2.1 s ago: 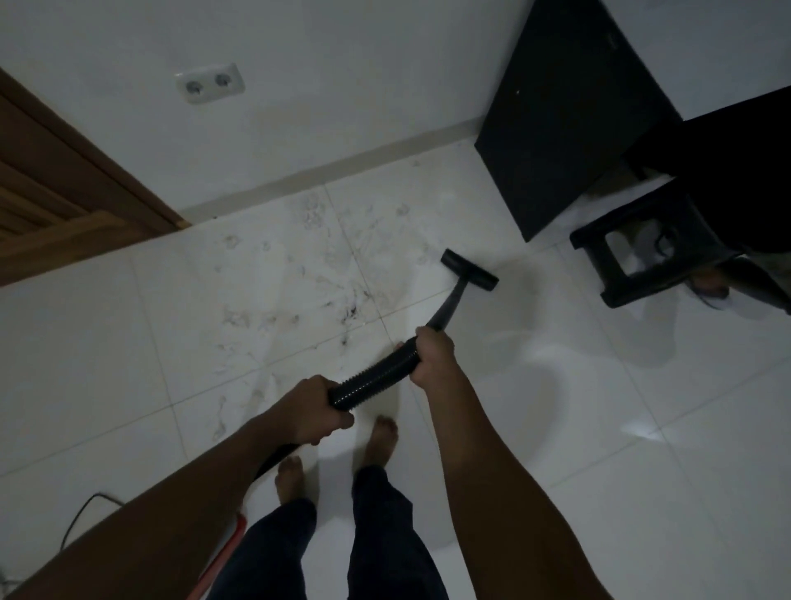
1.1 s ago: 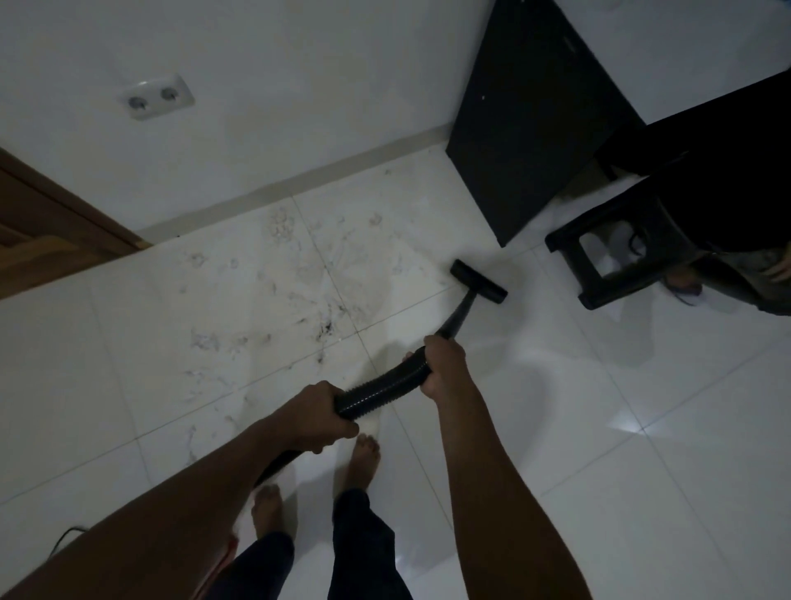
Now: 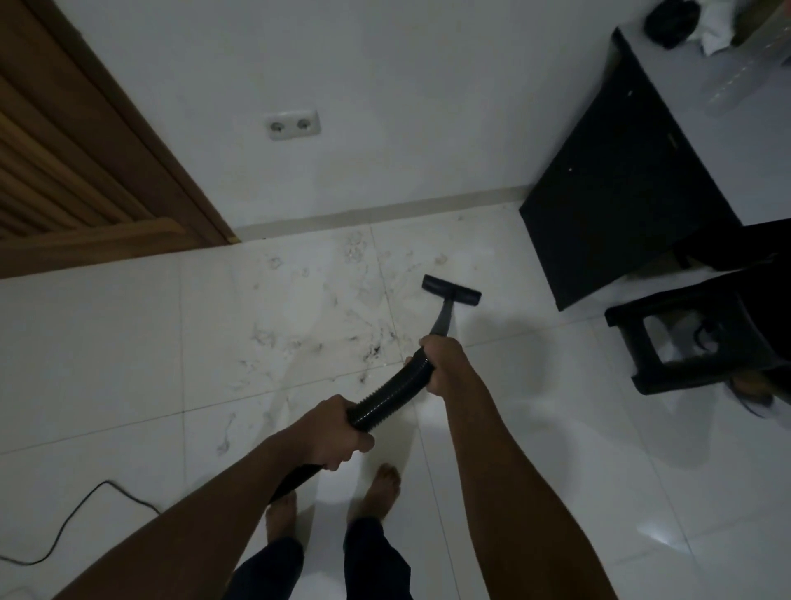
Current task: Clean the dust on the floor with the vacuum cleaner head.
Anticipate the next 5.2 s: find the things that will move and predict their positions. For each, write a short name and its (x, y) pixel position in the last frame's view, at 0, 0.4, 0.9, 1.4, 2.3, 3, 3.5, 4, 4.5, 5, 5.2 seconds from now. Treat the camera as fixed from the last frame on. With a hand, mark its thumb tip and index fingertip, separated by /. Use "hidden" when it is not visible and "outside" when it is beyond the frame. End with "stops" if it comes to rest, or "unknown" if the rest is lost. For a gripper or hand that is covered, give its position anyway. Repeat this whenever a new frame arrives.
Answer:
vacuum cleaner with black hose and floor head: (394, 393) (393, 384) (421, 398) (422, 398) (436, 340) (485, 282) (496, 267) (492, 260) (472, 265) (432, 276) (421, 298)
left hand: (365, 445)/(355, 441) (363, 430)/(355, 427) (388, 440)/(381, 439) (390, 440)/(384, 437) (413, 369)/(405, 365) (486, 311)/(481, 305) (497, 292)/(493, 289) (488, 280)/(484, 277) (458, 297)/(456, 288) (420, 313)/(413, 311) (397, 333)/(392, 327)
right hand: (416, 346)/(417, 345) (415, 345)/(419, 345) (446, 360)/(451, 362) (449, 361)/(455, 359) (447, 304)/(449, 305) (492, 251)/(494, 246) (503, 238)/(504, 234) (501, 232)/(505, 228) (480, 234)/(473, 236) (439, 249)/(434, 251) (431, 270)/(429, 273)

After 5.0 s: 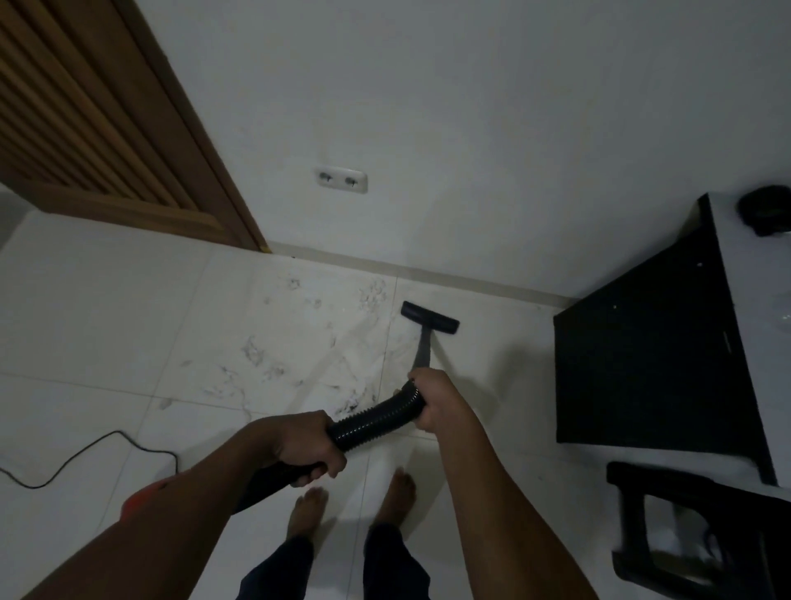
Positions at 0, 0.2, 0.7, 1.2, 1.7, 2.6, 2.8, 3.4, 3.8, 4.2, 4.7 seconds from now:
vacuum cleaner with black hose and floor head: (377, 421) (353, 443) (292, 436) (233, 458) (227, 442) (300, 382) (294, 384) (270, 375) (253, 392) (236, 396) (161, 381)
left hand: (335, 471)/(324, 470) (299, 486)/(292, 482) (231, 491)/(221, 487) (170, 527)/(153, 525) (173, 514)/(154, 517) (274, 436)/(263, 438) (258, 441)/(243, 442) (239, 435)/(224, 438) (220, 454)/(204, 453) (201, 460)/(194, 460) (104, 444)/(86, 446)
right hand: (404, 383)/(402, 380) (385, 406)/(385, 405) (330, 399)/(328, 402) (268, 407)/(266, 411) (263, 389)/(269, 389) (317, 337)/(320, 338) (316, 341)/(319, 342) (287, 332)/(290, 333) (272, 345)/(275, 347) (252, 348)/(257, 347) (190, 336)/(197, 341)

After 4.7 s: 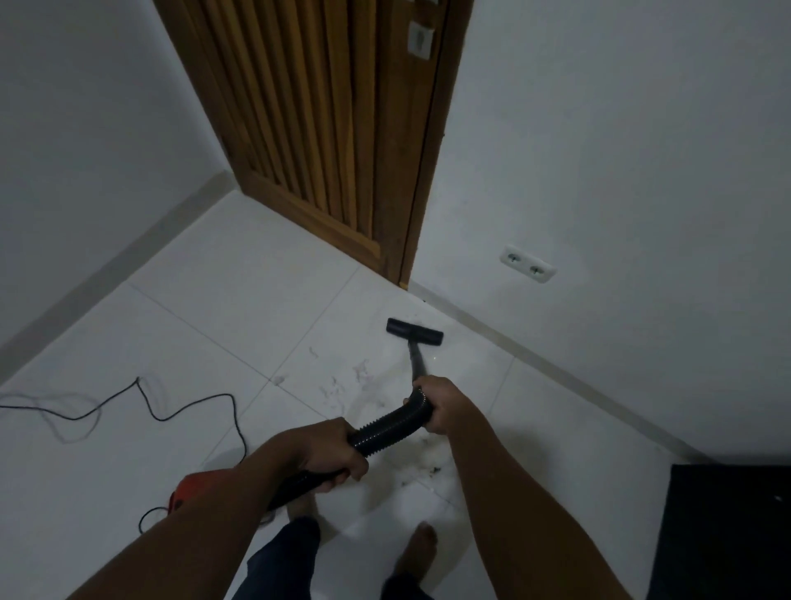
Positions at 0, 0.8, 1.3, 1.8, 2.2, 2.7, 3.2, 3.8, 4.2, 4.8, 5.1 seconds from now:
vacuum cleaner with black hose and floor head: (393, 427) (308, 369) (300, 334) (297, 315) (289, 340) (275, 407) (233, 478) (176, 533) (134, 526) (52, 469) (20, 453)
left hand: (358, 477)/(350, 475) (258, 402)/(251, 400) (255, 365)/(245, 360) (249, 343)/(237, 340) (235, 378)/(224, 371) (213, 447)/(199, 444) (149, 544)/(138, 535) outside outside/(29, 596) outside outside
right hand: (410, 388)/(409, 391) (341, 341)/(342, 344) (337, 303)/(338, 307) (333, 296)/(337, 296) (328, 316)/(325, 313) (313, 383)/(314, 386) (273, 452)/(280, 441) (227, 483)/(237, 480) (199, 466)/(199, 465) (121, 435)/(115, 434) (96, 421)/(87, 425)

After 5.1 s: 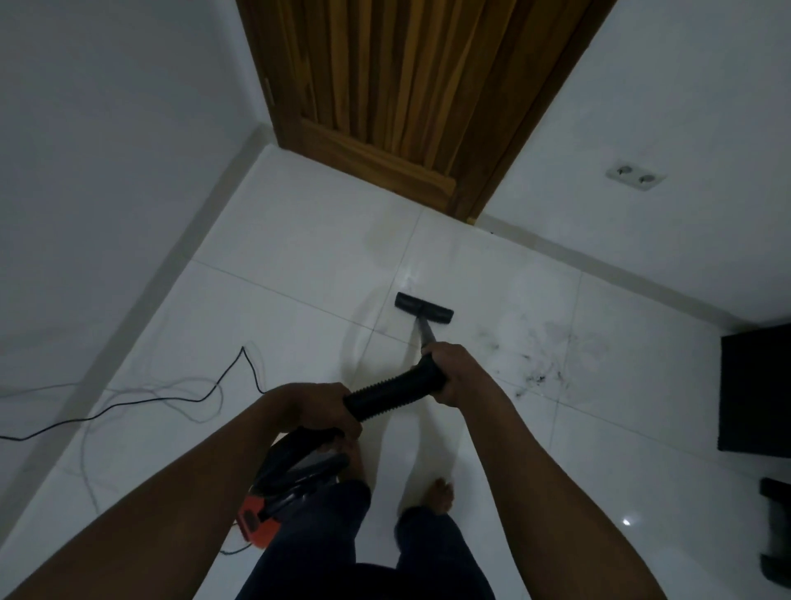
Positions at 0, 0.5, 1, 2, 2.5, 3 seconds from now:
vacuum cleaner with black hose and floor head: (393, 392) (374, 373) (365, 399) (378, 534) (390, 572) (384, 499)
left hand: (353, 441)/(349, 435) (339, 429)/(334, 421) (316, 449)/(313, 440) (316, 591)/(315, 598) outside (328, 550)/(325, 551)
right hand: (425, 358)/(424, 361) (398, 336)/(397, 341) (393, 369)/(388, 370) (414, 509)/(415, 500) (427, 536)/(426, 514) (420, 464)/(422, 460)

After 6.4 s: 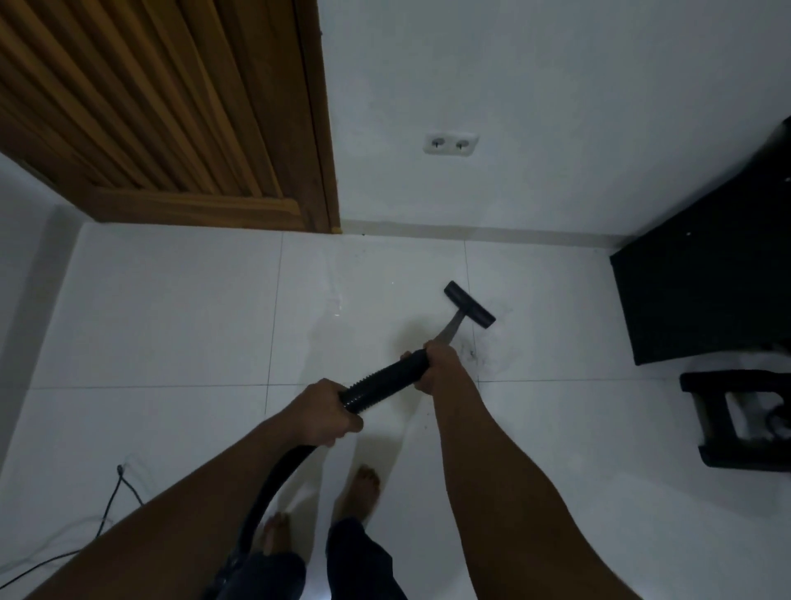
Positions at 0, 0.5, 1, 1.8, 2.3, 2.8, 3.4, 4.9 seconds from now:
vacuum cleaner with black hose and floor head: (387, 381) (414, 383) (435, 383) (422, 396) (432, 396) (421, 412) (406, 445) (397, 471)
left hand: (355, 429)/(349, 422) (385, 430)/(379, 423) (410, 427)/(405, 420) (388, 434)/(381, 423) (395, 433)/(391, 423) (379, 446)/(377, 438) (360, 490)/(356, 482) (350, 502)/(349, 493)

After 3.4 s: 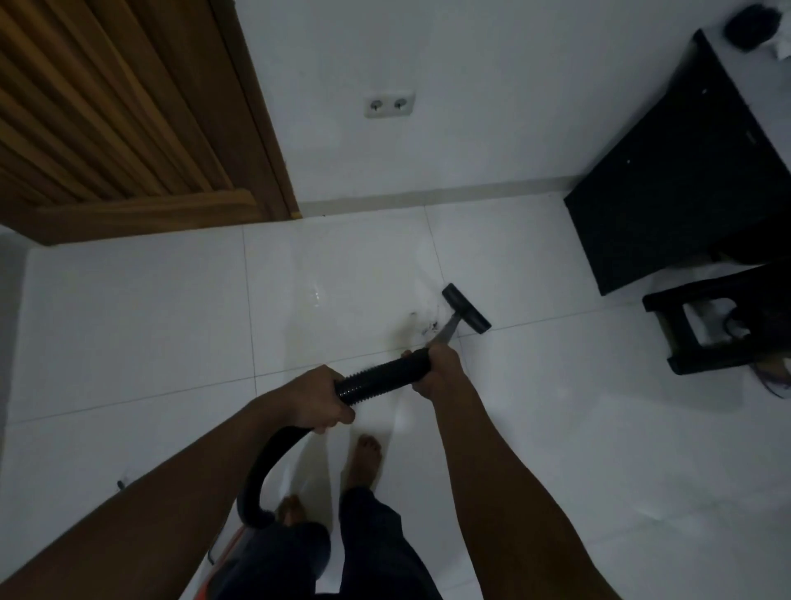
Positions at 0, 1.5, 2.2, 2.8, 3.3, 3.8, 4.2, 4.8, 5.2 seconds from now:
vacuum cleaner with black hose and floor head: (383, 377) (379, 401) (376, 410) (256, 510) (172, 599) outside outside outside outside
left hand: (344, 420)/(339, 411) (337, 433)/(335, 423) (329, 449)/(327, 439) (180, 559)/(174, 551) outside outside outside outside outside
right hand: (421, 342)/(421, 343) (425, 370)/(419, 369) (422, 380)/(415, 384) (317, 476)/(318, 482) (243, 541)/(236, 539) outside outside outside outside

